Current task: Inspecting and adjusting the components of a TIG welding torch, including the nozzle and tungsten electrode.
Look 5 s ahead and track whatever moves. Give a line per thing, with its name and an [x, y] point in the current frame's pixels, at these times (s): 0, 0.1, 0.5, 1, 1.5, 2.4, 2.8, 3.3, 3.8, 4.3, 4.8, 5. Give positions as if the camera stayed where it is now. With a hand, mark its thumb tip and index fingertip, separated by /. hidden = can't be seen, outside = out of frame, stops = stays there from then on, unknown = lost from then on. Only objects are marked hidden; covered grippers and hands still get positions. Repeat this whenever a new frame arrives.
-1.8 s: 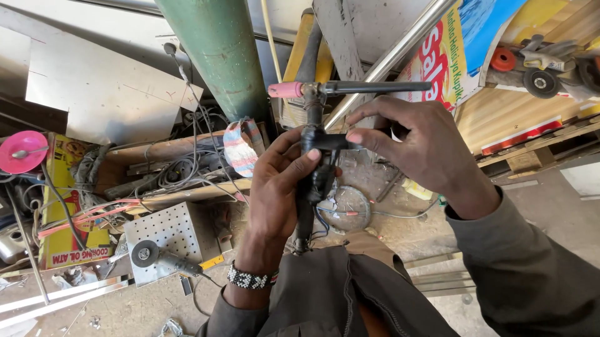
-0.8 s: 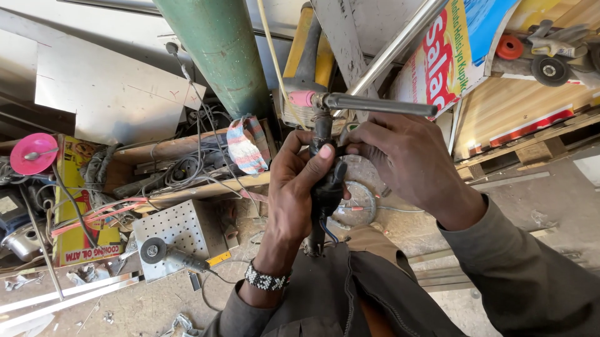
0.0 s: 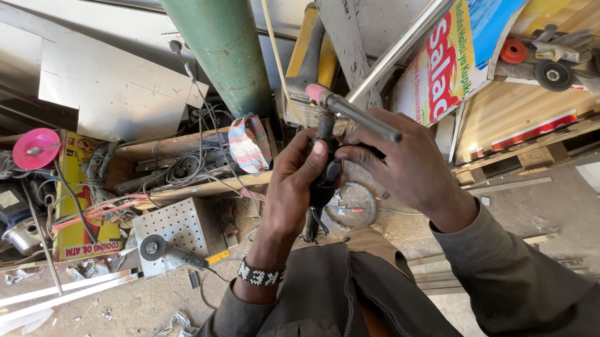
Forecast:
TIG welding torch with pink nozzle: [325, 140] [327, 141] [272, 146] [309, 113] [309, 115] [312, 119] [314, 122] [305, 121] [292, 126] [281, 135] [250, 130] [243, 131]
roll of black electrical tape: hidden hidden hidden [370, 154] [355, 169] [357, 169] [360, 168] [350, 167] [356, 184] [347, 172] [345, 209] [340, 211]
left hand: [324, 143]/[337, 144] [325, 145]/[340, 144] [318, 142]/[331, 137] [309, 106]/[314, 109] [313, 114]/[315, 113] [316, 116]/[310, 123] [320, 120]/[314, 123] [309, 120]/[304, 124] [283, 119]/[298, 114] [252, 116]/[276, 112] [217, 96]/[241, 81] [210, 92]/[249, 84]
right hand: [338, 157]/[345, 143] [337, 155]/[351, 147] [403, 125]/[408, 126] [356, 136]/[355, 96] [347, 142]/[332, 133] [342, 139]/[337, 133] [342, 136]/[342, 132] [332, 149]/[332, 137] [356, 147]/[341, 153] [343, 176]/[330, 174] [335, 210]/[324, 214] [322, 221]/[320, 220]

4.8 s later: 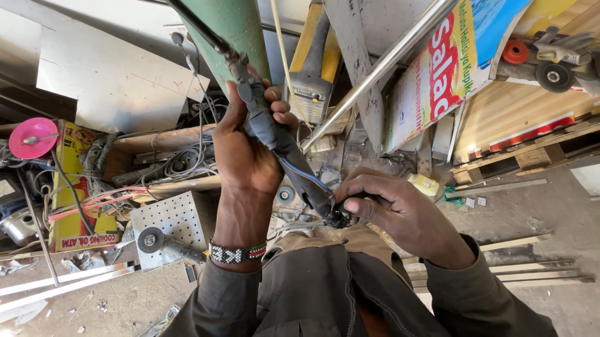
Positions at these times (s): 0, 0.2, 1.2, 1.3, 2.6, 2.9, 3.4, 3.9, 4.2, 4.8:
TIG welding torch with pink nozzle: [262, 122] [256, 122] [313, 120] [319, 124] [338, 145] [341, 147] [345, 150] [321, 135] [317, 143] [326, 143]
roll of black electrical tape: [356, 201] [351, 203] [371, 167] [371, 166] [382, 169] [382, 171] [386, 171] [360, 165] [348, 175] [324, 193]
left hand: [231, 86]/[256, 72] [226, 82]/[265, 75] [317, 103]/[306, 112] [325, 108]/[312, 115] [344, 137]/[323, 136] [350, 140]/[325, 138] [357, 143]/[328, 142] [316, 113]/[316, 121] [321, 119]/[315, 120] [308, 133]/[305, 116]
right hand: [347, 201]/[334, 206] [333, 212]/[331, 212] [374, 162]/[371, 161] [376, 157]/[372, 152] [364, 181]/[356, 163] [360, 184]/[373, 181] [366, 175]/[376, 183] [352, 185]/[350, 140] [322, 207]/[357, 122] [325, 197]/[349, 131]

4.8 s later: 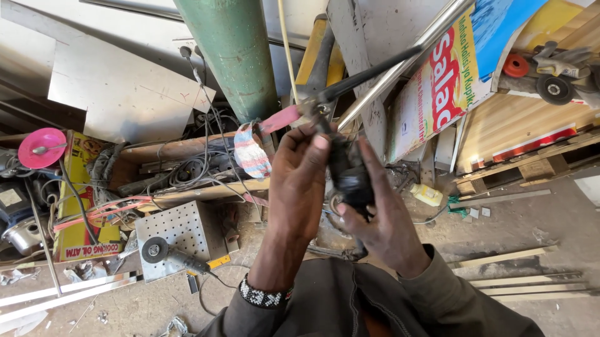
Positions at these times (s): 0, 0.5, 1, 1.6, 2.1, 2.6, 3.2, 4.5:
TIG welding torch with pink nozzle: [339, 154] [384, 153] [383, 152] [380, 150] [377, 149] [364, 146] [299, 143] [299, 134]
roll of black electrical tape: [337, 203] [358, 205] [359, 206] [356, 204] [354, 201] [353, 197] [353, 191] [356, 187]
left hand: [323, 145]/[318, 127] [275, 143]/[287, 115] [280, 134]/[292, 108] [274, 129]/[295, 108] [277, 129]/[301, 117] [370, 158]/[376, 156] [285, 135]/[304, 127] [270, 119]/[305, 117]
right hand: [338, 207]/[362, 143] [384, 205]/[410, 135] [382, 205]/[411, 135] [379, 203]/[408, 133] [375, 199]/[406, 130] [366, 193]/[388, 137] [363, 191]/[355, 151] [346, 200]/[347, 194]

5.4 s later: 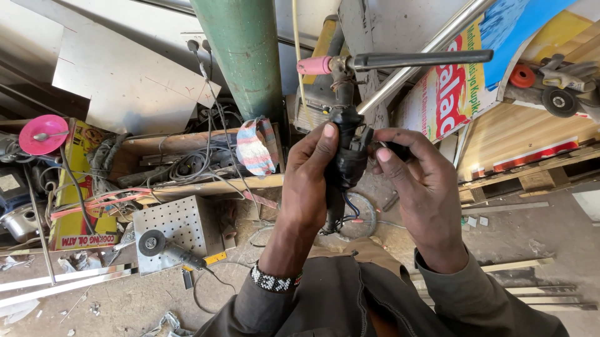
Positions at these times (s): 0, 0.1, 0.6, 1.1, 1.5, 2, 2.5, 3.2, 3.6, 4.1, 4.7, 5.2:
TIG welding torch with pink nozzle: [347, 136] [348, 137] [368, 148] [371, 155] [378, 150] [380, 151] [366, 146] [350, 131] [350, 133] [351, 139] [356, 147] [359, 147]
roll of black electrical tape: [396, 152] [395, 151] [399, 116] [404, 76] [430, 98] [435, 102] [439, 62] [392, 133] [385, 144] [388, 155] [392, 154] [405, 152]
left hand: [336, 124]/[359, 133] [337, 121]/[360, 131] [359, 137]/[376, 145] [355, 152]/[362, 168] [370, 183]/[372, 164] [382, 188]/[373, 167] [380, 179]/[361, 151] [336, 124]/[360, 121] [335, 125]/[357, 119] [336, 129]/[359, 125] [344, 138]/[369, 131] [349, 135]/[372, 133]
right hand: [381, 153]/[377, 138] [380, 151]/[375, 134] [401, 111]/[383, 83] [394, 144]/[388, 92] [400, 128]/[402, 91] [402, 131]/[406, 94] [400, 125]/[419, 68] [357, 174]/[367, 128] [350, 181]/[391, 122] [351, 184]/[385, 126] [359, 179]/[370, 152] [380, 165]/[395, 140]

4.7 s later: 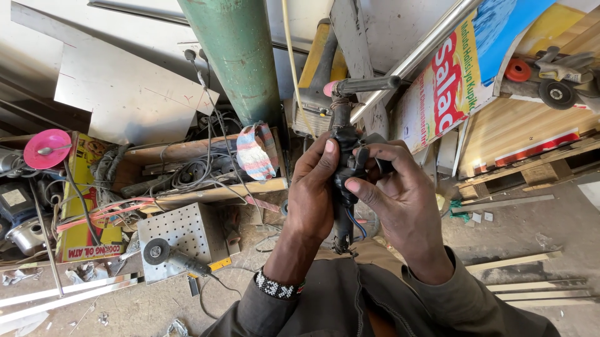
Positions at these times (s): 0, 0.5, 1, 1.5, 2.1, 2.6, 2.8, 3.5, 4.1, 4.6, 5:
roll of black electrical tape: [381, 157] [393, 154] [388, 153] [380, 149] [385, 153] hidden hidden hidden hidden hidden hidden
left hand: [333, 143]/[358, 134] [337, 140]/[360, 137] [336, 140]/[363, 130] [330, 139]/[356, 131] [335, 141]/[361, 133] [326, 142]/[340, 120] [321, 134]/[343, 120] [298, 125]/[285, 116] [326, 102]/[329, 92] [286, 154]/[294, 154] [337, 155]/[348, 156]
right hand: [349, 182]/[359, 155] [369, 168]/[383, 143] [369, 166]/[375, 139] [370, 161]/[366, 148] [373, 164]/[370, 151] [334, 193]/[362, 147] [333, 199]/[360, 146] [350, 196]/[381, 141] [346, 201]/[371, 151] [339, 191]/[368, 137] [341, 184]/[372, 124]

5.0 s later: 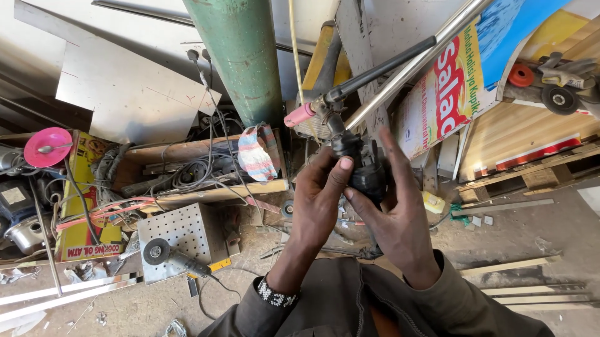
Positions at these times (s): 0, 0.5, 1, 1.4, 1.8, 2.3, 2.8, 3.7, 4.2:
TIG welding torch with pink nozzle: [351, 153] [349, 151] [345, 151] [352, 156] [337, 153] [342, 156] [341, 158] [346, 159] [348, 159]
left hand: [348, 161]/[358, 161] [342, 154]/[360, 142] [334, 150]/[360, 152] [343, 153]/[364, 154] [323, 150]/[348, 155] [327, 153]/[353, 154] [328, 155]/[352, 155] [333, 154]/[362, 157] [335, 155]/[361, 156]
right hand: [351, 190]/[383, 130] [349, 196]/[363, 149] [370, 178]/[360, 148] [365, 186]/[372, 158] [352, 187]/[362, 143] [353, 192]/[361, 145] [351, 195]/[353, 150] [372, 190]/[369, 152] [355, 191]/[357, 160]

